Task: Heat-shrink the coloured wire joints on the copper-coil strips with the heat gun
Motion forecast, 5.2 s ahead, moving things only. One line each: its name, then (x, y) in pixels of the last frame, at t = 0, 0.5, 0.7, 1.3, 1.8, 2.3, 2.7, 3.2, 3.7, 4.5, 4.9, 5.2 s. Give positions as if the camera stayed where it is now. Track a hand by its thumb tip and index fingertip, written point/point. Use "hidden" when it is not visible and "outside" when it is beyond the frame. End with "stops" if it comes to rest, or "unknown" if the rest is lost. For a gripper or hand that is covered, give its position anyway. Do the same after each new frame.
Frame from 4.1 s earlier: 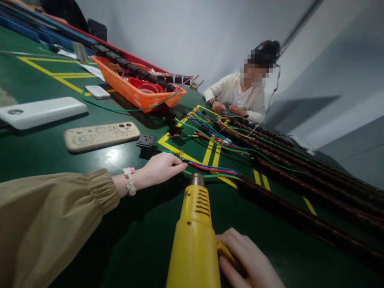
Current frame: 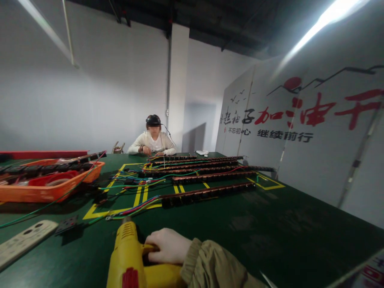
yellow heat gun: (131, 268) (134, 274) (132, 276) (133, 277) (121, 275) (129, 271) (154, 250) (161, 242) (154, 247) (113, 273) (120, 272) (133, 264)
right hand: (146, 263)/(147, 253) (149, 256)/(150, 253) (147, 257)/(148, 253) (147, 253)/(144, 252) (139, 253)/(138, 252) (144, 251)/(140, 249) (164, 236)/(159, 236) (171, 227)/(167, 226) (163, 232)/(158, 232) (130, 252)/(127, 250) (135, 251)/(132, 250) (146, 246)/(143, 245)

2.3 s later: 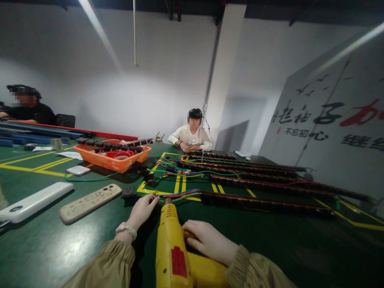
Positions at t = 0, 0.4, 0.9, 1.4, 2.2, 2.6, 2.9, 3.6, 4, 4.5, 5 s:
yellow heat gun: (174, 254) (196, 244) (202, 239) (195, 240) (160, 249) (166, 251) (177, 249) (207, 238) (205, 238) (189, 248) (161, 256)
left hand: (159, 197)/(157, 202) (159, 196)/(159, 201) (159, 195)/(159, 200) (157, 194)/(156, 204) (156, 192)/(158, 197) (157, 193)/(159, 198) (156, 194)/(154, 205) (156, 194)/(155, 205) (156, 193)/(155, 201) (148, 191)/(148, 200) (148, 193)/(149, 202)
right hand: (187, 241)/(183, 237) (207, 234)/(201, 232) (214, 228)/(208, 225) (206, 230)/(200, 228) (174, 236)/(172, 233) (179, 237)/(176, 235) (189, 237)/(185, 235) (218, 228)/(211, 224) (215, 228)/(209, 226) (201, 238)/(194, 235) (175, 244)/(171, 240)

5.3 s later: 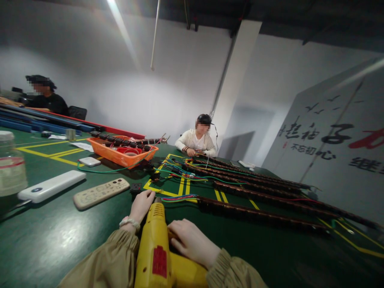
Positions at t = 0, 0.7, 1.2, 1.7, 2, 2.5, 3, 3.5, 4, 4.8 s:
yellow heat gun: (156, 253) (178, 253) (206, 243) (203, 242) (193, 243) (166, 249) (162, 249) (185, 248) (203, 240) (198, 239)
left hand: (154, 192)/(155, 199) (156, 192)/(152, 204) (160, 195)/(156, 205) (159, 194)/(157, 203) (159, 194)/(158, 202) (158, 193)/(158, 200) (157, 194)/(158, 200) (158, 196)/(157, 202) (159, 196)/(156, 203) (165, 207)/(157, 204)
right hand: (171, 242)/(168, 236) (189, 244)/(186, 241) (215, 235)/(213, 238) (213, 234)/(210, 235) (204, 236)/(202, 237) (181, 240)/(180, 239) (176, 238)/(177, 235) (197, 239)/(201, 241) (213, 233)/(216, 239) (207, 232)/(210, 239)

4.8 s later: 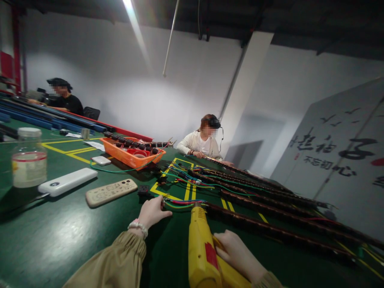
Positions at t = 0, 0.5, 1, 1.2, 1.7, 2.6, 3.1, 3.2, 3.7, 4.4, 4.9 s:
yellow heat gun: (204, 250) (181, 251) (178, 252) (177, 253) (172, 257) (208, 250) (211, 252) (210, 252) (189, 260) (169, 263) (182, 264)
left hand: (171, 213)/(163, 208) (169, 212)/(163, 208) (163, 203)/(163, 207) (164, 199)/(163, 206) (164, 198)/(164, 205) (164, 200)/(164, 206) (164, 198)/(163, 207) (165, 198)/(164, 207) (166, 195)/(164, 204) (167, 198)/(165, 208) (167, 199)/(164, 209)
right hand: (213, 244)/(217, 251) (195, 242)/(198, 246) (192, 243)/(195, 247) (191, 243)/(194, 247) (186, 248)/(191, 251) (216, 245)/(220, 255) (219, 246)/(224, 255) (218, 246)/(223, 255) (202, 251)/(206, 256) (184, 251)/(190, 253) (195, 253)/(202, 256)

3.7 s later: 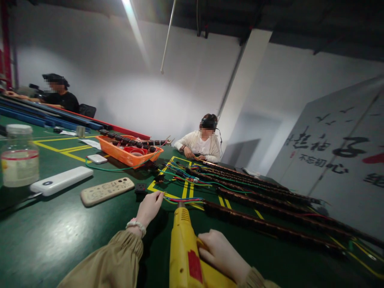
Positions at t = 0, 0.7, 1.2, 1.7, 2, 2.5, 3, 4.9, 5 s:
yellow heat gun: (187, 256) (166, 259) (180, 260) (207, 248) (207, 248) (205, 248) (191, 252) (200, 247) (203, 245)
right hand: (199, 247)/(203, 252) (182, 248)/(187, 250) (193, 250)/(199, 252) (217, 240)/(221, 248) (220, 240)/(223, 247) (214, 239)/(219, 247) (202, 243)/(206, 249) (211, 244)/(213, 248) (214, 243)/(216, 247)

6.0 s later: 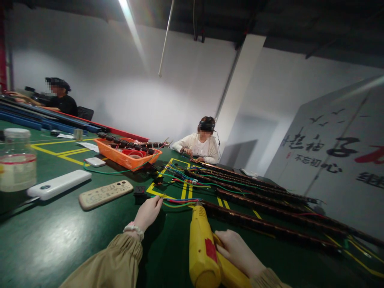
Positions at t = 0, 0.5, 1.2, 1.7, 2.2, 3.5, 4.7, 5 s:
yellow heat gun: (205, 247) (205, 247) (196, 248) (185, 251) (178, 252) (207, 249) (202, 250) (202, 250)
right hand: (213, 242)/(217, 248) (215, 248)/(211, 229) outside/(201, 226) outside/(192, 227) outside/(183, 225) outside/(211, 226) (216, 279)/(208, 239) outside/(208, 243)

